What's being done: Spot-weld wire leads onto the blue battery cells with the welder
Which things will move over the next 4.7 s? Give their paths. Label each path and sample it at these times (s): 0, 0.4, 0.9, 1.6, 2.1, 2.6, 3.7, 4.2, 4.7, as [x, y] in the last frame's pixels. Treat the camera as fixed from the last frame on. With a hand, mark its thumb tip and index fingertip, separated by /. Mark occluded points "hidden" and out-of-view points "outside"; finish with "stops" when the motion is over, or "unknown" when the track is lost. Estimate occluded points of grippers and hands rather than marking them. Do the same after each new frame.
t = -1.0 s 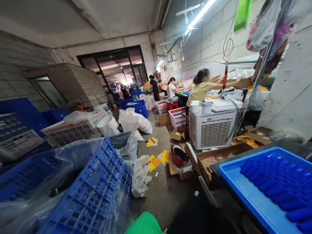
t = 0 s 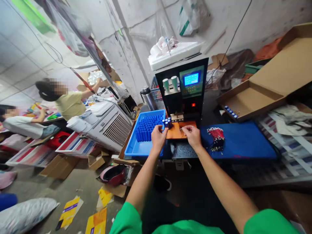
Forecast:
blue battery cell: [163, 124] [164, 123] [175, 128] [177, 124] [177, 125] [177, 125] [177, 126] [178, 125] [180, 124]
red and black wire lead: [182, 130] [182, 128] [183, 126] [182, 121] [181, 121] [181, 121] [181, 124] [181, 125] [184, 128]
left hand: [167, 128]/[163, 127] [169, 125]/[167, 126] [179, 128]/[179, 127] [180, 126]/[181, 123] [180, 127]/[180, 125] [180, 127]/[180, 125] [180, 127]/[181, 125] [181, 127]/[181, 126] [179, 134]/[179, 133]
right hand: [182, 126]/[184, 129] [182, 125]/[183, 128] [184, 123]/[185, 126] [180, 119]/[179, 121] [180, 120]/[179, 121] [180, 120]/[179, 121] [181, 124]/[182, 124] [182, 125]/[184, 128] [182, 123]/[186, 128]

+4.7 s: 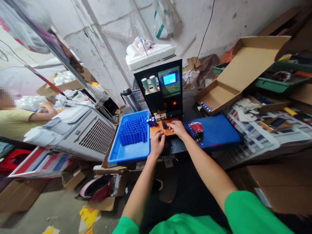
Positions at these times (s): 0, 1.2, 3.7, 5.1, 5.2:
blue battery cell: [164, 124] [163, 125] [159, 132] [162, 125] [162, 125]
left hand: [164, 134]/[165, 133] [166, 132]/[167, 124] [164, 131]/[165, 129] [164, 126]/[164, 123] [164, 126]/[164, 123]
right hand: [166, 123]/[170, 127] [168, 123]/[171, 127] [166, 126]/[169, 128] [165, 119]/[165, 122] [165, 119]/[165, 122]

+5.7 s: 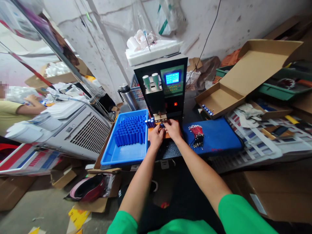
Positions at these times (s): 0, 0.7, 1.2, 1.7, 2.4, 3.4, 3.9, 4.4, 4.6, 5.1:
blue battery cell: [161, 127] [161, 127] [161, 130] [197, 101] [200, 103] [201, 104] [201, 104] [201, 104] hidden hidden
red and black wire lead: [165, 124] [164, 123] [164, 127] [199, 104] hidden hidden hidden hidden hidden hidden
red and black wire lead: hidden hidden hidden hidden hidden hidden hidden [194, 121] [197, 119] [179, 125]
left hand: [163, 129]/[163, 125] [163, 129]/[163, 125] [163, 129]/[164, 126] [164, 127]/[163, 126] [164, 126]/[162, 125] [165, 128]/[164, 126] [164, 129]/[165, 127] [165, 129]/[165, 126] [166, 129]/[165, 127] [177, 133]/[176, 133]
right hand: [164, 121]/[164, 124] [163, 121]/[164, 124] [163, 126]/[164, 126] [197, 97]/[196, 98] [201, 95]/[202, 101] [193, 131]/[193, 131] [193, 130]/[193, 128] [193, 120]/[195, 124] [195, 116]/[198, 120] [179, 123]/[180, 126]

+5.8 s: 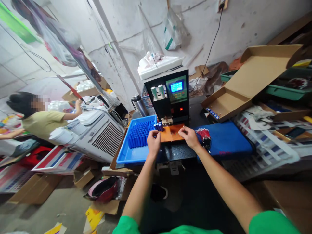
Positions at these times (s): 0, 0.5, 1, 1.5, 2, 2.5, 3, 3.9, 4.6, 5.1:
blue battery cell: [156, 127] [154, 129] [167, 130] [169, 130] stops
red and black wire lead: [181, 131] [180, 130] [179, 127] [173, 125] [172, 125] [172, 125] [172, 126] [176, 130] [174, 131] [177, 129]
left hand: [160, 133]/[160, 133] [157, 131]/[156, 129] [172, 131]/[172, 129] [171, 131]/[171, 127] [171, 131]/[171, 126] [171, 131]/[171, 127] [171, 131]/[171, 127] [168, 134]/[169, 133] [172, 132]/[172, 133] [174, 135]/[175, 128]
right hand: [179, 132]/[180, 134] [178, 130]/[179, 132] [177, 126]/[178, 129] [172, 124]/[173, 126] [171, 124]/[172, 126] [171, 124]/[172, 126] [172, 125]/[174, 128] [174, 126]/[177, 130] [172, 130]/[174, 132] [176, 125]/[178, 129]

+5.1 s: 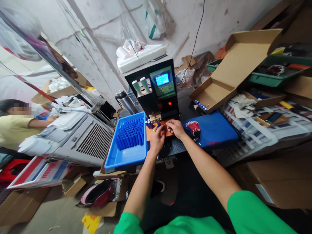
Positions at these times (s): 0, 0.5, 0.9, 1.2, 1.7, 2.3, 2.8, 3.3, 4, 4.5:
red and black wire lead: [167, 126] [167, 126] [167, 125] [164, 124] stops
right hand: [165, 123]/[168, 126] [165, 121]/[168, 124] [165, 121]/[167, 124] [163, 121]/[165, 124] stops

